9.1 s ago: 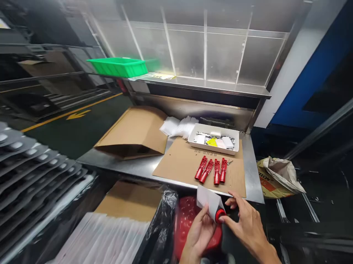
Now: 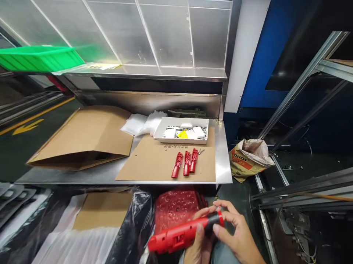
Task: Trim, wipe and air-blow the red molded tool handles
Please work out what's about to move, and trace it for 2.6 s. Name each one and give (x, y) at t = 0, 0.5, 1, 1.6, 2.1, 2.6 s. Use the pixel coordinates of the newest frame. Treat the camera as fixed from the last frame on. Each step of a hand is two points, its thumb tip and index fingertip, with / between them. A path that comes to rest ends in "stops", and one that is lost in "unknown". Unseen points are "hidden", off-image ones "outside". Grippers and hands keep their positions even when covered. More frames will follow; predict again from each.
red and black tool handle: (186, 232) (125, 254) (109, 232) (140, 205) (155, 171) (152, 185)
left hand: (199, 223)/(205, 212) (131, 254)/(141, 246) (123, 223)/(128, 219) (144, 198)/(148, 197) (165, 176)/(161, 171) (151, 189)/(152, 179)
right hand: (213, 226)/(208, 225) (144, 233)/(145, 232) (118, 248)/(125, 231) (148, 213)/(151, 213) (205, 154)/(205, 153) (198, 147)/(201, 147)

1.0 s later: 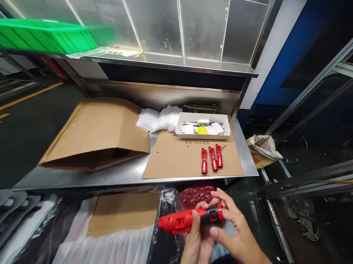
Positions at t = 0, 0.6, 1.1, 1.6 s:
red and black tool handle: (191, 219) (206, 192) (204, 161) (202, 175)
left hand: (196, 210)/(202, 206) (205, 186)/(212, 184) (217, 165)/(206, 161) (202, 179)/(201, 170)
right hand: (211, 230)/(206, 216) (218, 199)/(221, 198) (233, 146)/(232, 146) (225, 140)/(226, 141)

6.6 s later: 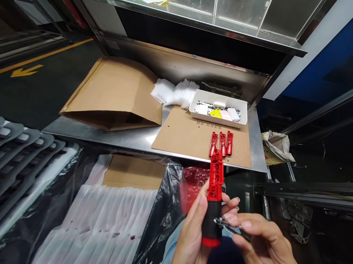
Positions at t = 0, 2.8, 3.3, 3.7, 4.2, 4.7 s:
red and black tool handle: (214, 198) (204, 164) (202, 180) (192, 190) (196, 194) (198, 191)
white wiping sponge: (233, 114) (216, 130) (213, 140) (204, 172) (208, 179) (223, 162)
left hand: (203, 193)/(213, 182) (196, 166)/(193, 160) (193, 178)/(194, 167) (191, 179)/(198, 201) (190, 183)/(202, 203) (197, 197)/(193, 209)

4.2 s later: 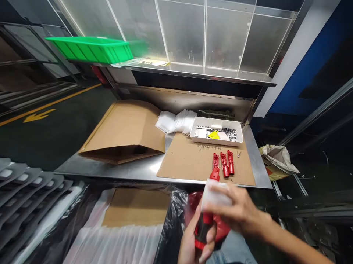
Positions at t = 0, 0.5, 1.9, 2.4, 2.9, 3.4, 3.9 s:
red and black tool handle: (207, 214) (209, 211) (207, 205) (203, 192) (208, 193) (206, 199) (181, 185)
white wiping sponge: (216, 196) (224, 178) (218, 190) (216, 182) (217, 164) (222, 176) (192, 166)
left hand: (201, 204)/(213, 223) (208, 217)/(206, 229) (212, 216)/(201, 195) (212, 206)/(194, 187) (214, 212)/(204, 191) (204, 204)/(202, 187) (180, 182)/(183, 178)
right hand: (219, 205)/(205, 204) (226, 201)/(210, 199) (218, 199)/(208, 185) (215, 197)/(209, 179) (214, 181)/(208, 169) (220, 182)/(212, 173) (194, 174)/(187, 168)

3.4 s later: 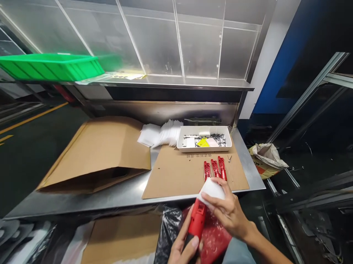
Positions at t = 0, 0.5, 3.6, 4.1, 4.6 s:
red and black tool handle: (197, 220) (172, 204) hidden (290, 206) (289, 207)
white wiping sponge: (211, 191) (183, 181) hidden hidden hidden
left hand: (195, 227)/(193, 206) (170, 203)/(174, 196) unknown
right hand: (210, 198)/(200, 190) (186, 189)/(177, 184) outside outside outside

